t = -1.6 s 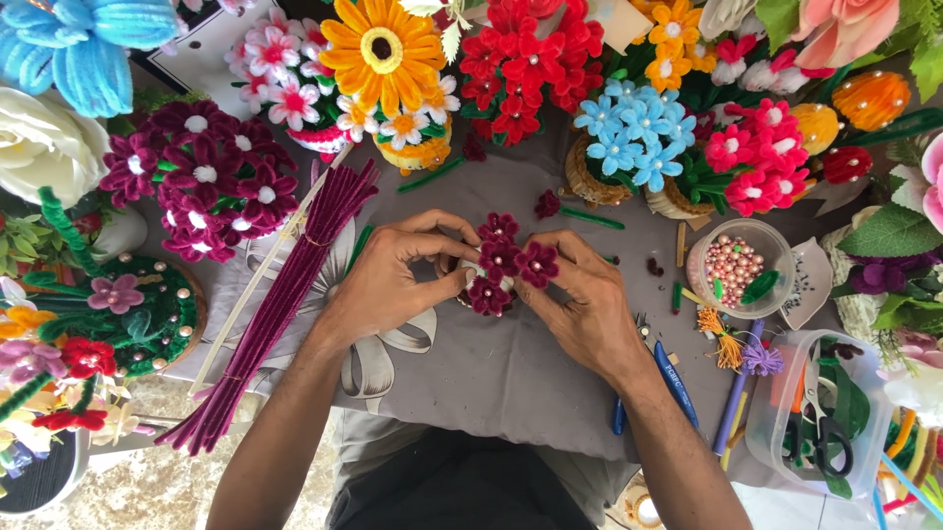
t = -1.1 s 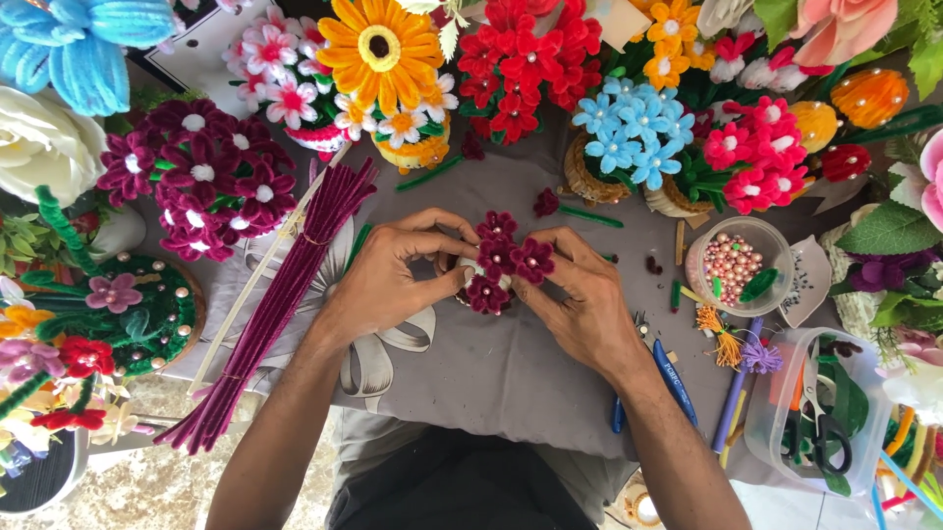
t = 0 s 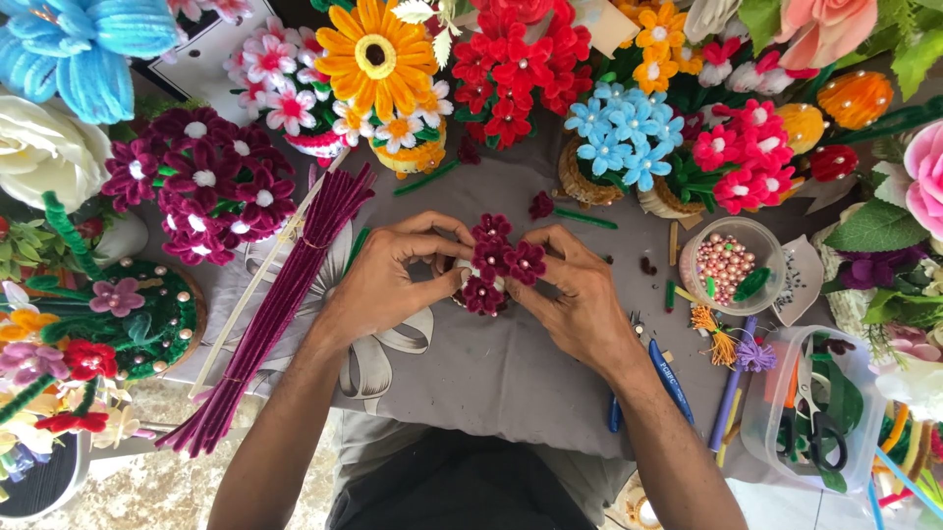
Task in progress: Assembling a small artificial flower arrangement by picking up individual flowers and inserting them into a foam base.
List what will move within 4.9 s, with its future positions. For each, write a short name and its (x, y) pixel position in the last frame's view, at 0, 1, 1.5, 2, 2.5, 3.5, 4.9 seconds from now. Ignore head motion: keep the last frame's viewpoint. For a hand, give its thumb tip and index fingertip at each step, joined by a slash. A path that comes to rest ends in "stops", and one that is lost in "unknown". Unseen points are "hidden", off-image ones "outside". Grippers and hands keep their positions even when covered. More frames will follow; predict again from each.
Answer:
burgundy pipe-cleaner flower with green stem: (525, 262) (524, 260) (527, 264) (524, 267) (520, 268) (511, 269) (505, 264)
left hand: (463, 274)/(479, 257) (487, 280)/(492, 251) (477, 275)/(481, 244) (479, 272)/(483, 243) (478, 273)/(480, 241) (484, 288)/(479, 239) (481, 284)/(476, 237)

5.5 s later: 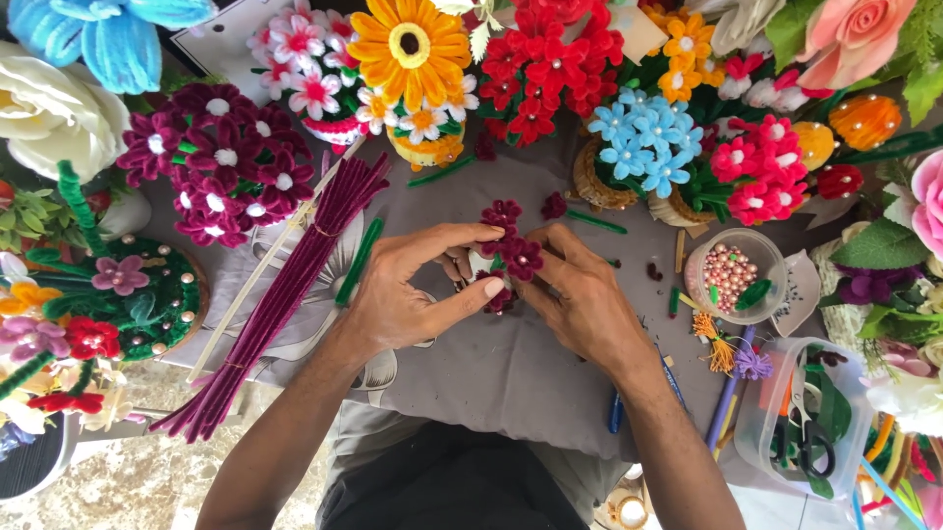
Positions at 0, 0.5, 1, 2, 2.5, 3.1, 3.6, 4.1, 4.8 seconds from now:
left hand: (501, 281)/(501, 228) (498, 281)/(497, 231) (497, 282)/(496, 231) (498, 281)/(496, 230) (496, 279)/(495, 231) (496, 279)/(494, 227) (497, 279)/(496, 227) (496, 278)/(495, 226) (497, 285)/(488, 213)

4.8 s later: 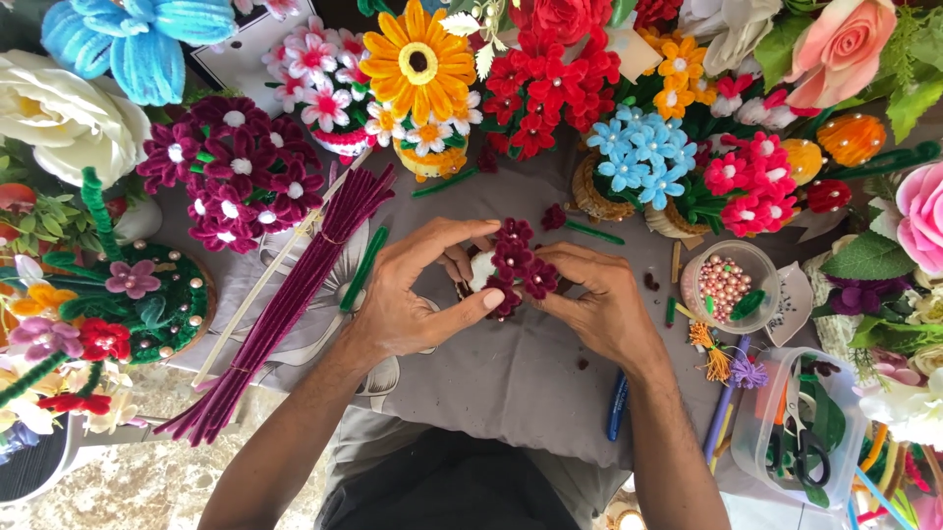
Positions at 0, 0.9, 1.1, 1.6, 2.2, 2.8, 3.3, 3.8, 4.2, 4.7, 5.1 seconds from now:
burgundy pipe-cleaner flower with green stem: hidden (581, 269) (573, 272) (621, 325) (440, 402) (405, 345) (393, 319) (395, 317) (401, 318) (426, 333) (443, 355)
left hand: (503, 292)/(495, 222) (457, 223)/(472, 209) (407, 219)/(435, 212) (461, 409)/(472, 392) (466, 435)/(476, 403) (444, 395)/(455, 366) (429, 366)/(441, 356) (430, 360)/(441, 343) (438, 367)/(448, 342) (429, 350)/(435, 346) (434, 352)/(438, 348)
right hand: (517, 292)/(515, 279) (585, 283)/(580, 269) (581, 285)/(580, 274) (624, 377)/(619, 380) (479, 441)/(473, 422) (464, 403)/(455, 388) (456, 387)/(450, 376) (458, 381)/(457, 369) (460, 374)/(456, 367) (473, 382)/(474, 369) (461, 381)/(459, 385)

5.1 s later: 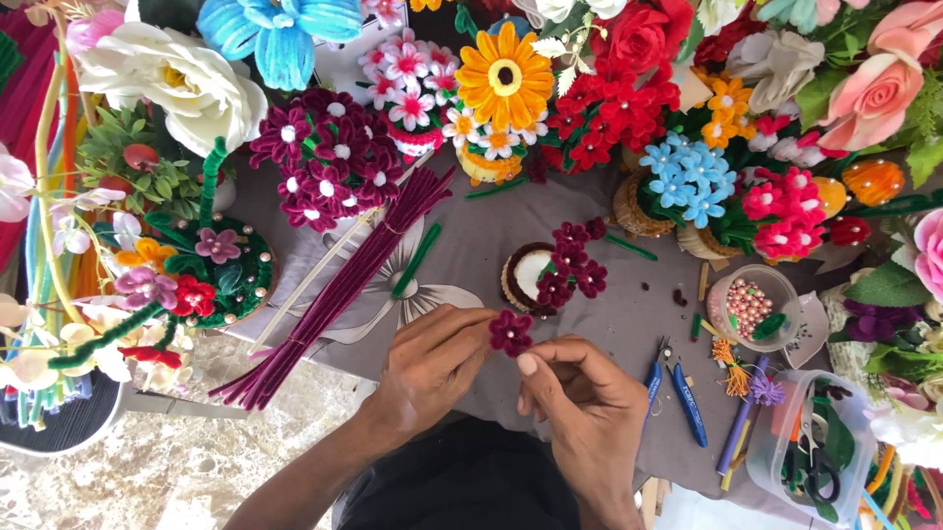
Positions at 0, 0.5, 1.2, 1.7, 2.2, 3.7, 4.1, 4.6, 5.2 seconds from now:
small brown pot with white foam and burgundy flowers: (535, 278) (535, 278) (535, 278) (535, 278) (537, 276) (552, 288) (552, 288) (552, 288) (555, 280)
burgundy pipe-cleaner flower with green stem: (589, 277) (589, 277) (589, 277) (589, 277) (590, 278) (579, 251) (579, 251) (579, 251) (580, 242)
burgundy pipe-cleaner flower with green stem: (510, 333) (511, 336) (499, 319) (461, 248) (473, 246) (521, 308) (564, 356) (646, 348) (650, 329)
left hand: (500, 330)/(506, 326) (495, 325)/(500, 316) (483, 307)/(486, 298) (484, 274)/(481, 265) (500, 266)/(497, 264) (531, 322)/(526, 326) (558, 354)/(555, 348) (534, 336)/(530, 245) (548, 323)/(557, 245)
right hand: (526, 357)/(523, 362) (534, 365)/(525, 351) (580, 434)/(587, 445) (560, 344)/(565, 350) (513, 313)/(599, 259) (610, 329)/(615, 300) (555, 360)/(565, 348) (588, 341)/(590, 342) (591, 323)/(595, 322)

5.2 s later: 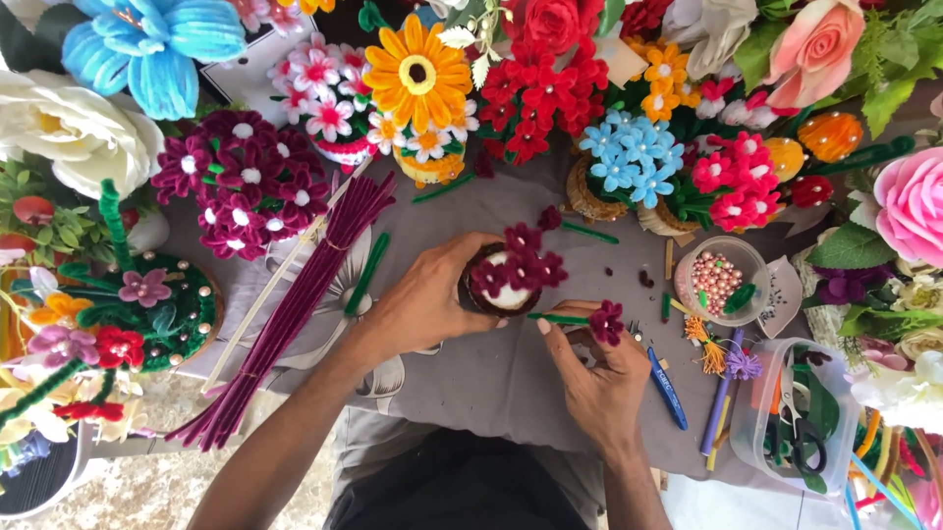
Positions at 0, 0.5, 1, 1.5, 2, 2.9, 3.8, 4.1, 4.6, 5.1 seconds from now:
small brown pot with white foam and burgundy flowers: (502, 283) (536, 268) (529, 271) (524, 274) (522, 273) stops
burgundy pipe-cleaner flower with green stem: (523, 240) (524, 211) (536, 222) stops
burgundy pipe-cleaner flower with green stem: (606, 322) (647, 273) (615, 281) (596, 278) (590, 284) (580, 283) (580, 281) (575, 283) stops
left hand: (505, 326)/(505, 244) (550, 308)/(544, 237) (548, 301)/(539, 243) (546, 308)/(535, 236) (543, 306)/(536, 233) (540, 304)/(534, 234) stops
right hand: (545, 323)/(550, 321) (575, 293)/(585, 286) (557, 274)/(568, 269) (549, 279)/(559, 267) (550, 281)/(558, 266) (547, 281)/(553, 266) (548, 278)/(552, 262) (547, 277)/(547, 268) (542, 276)/(545, 278) (542, 276)/(547, 285)

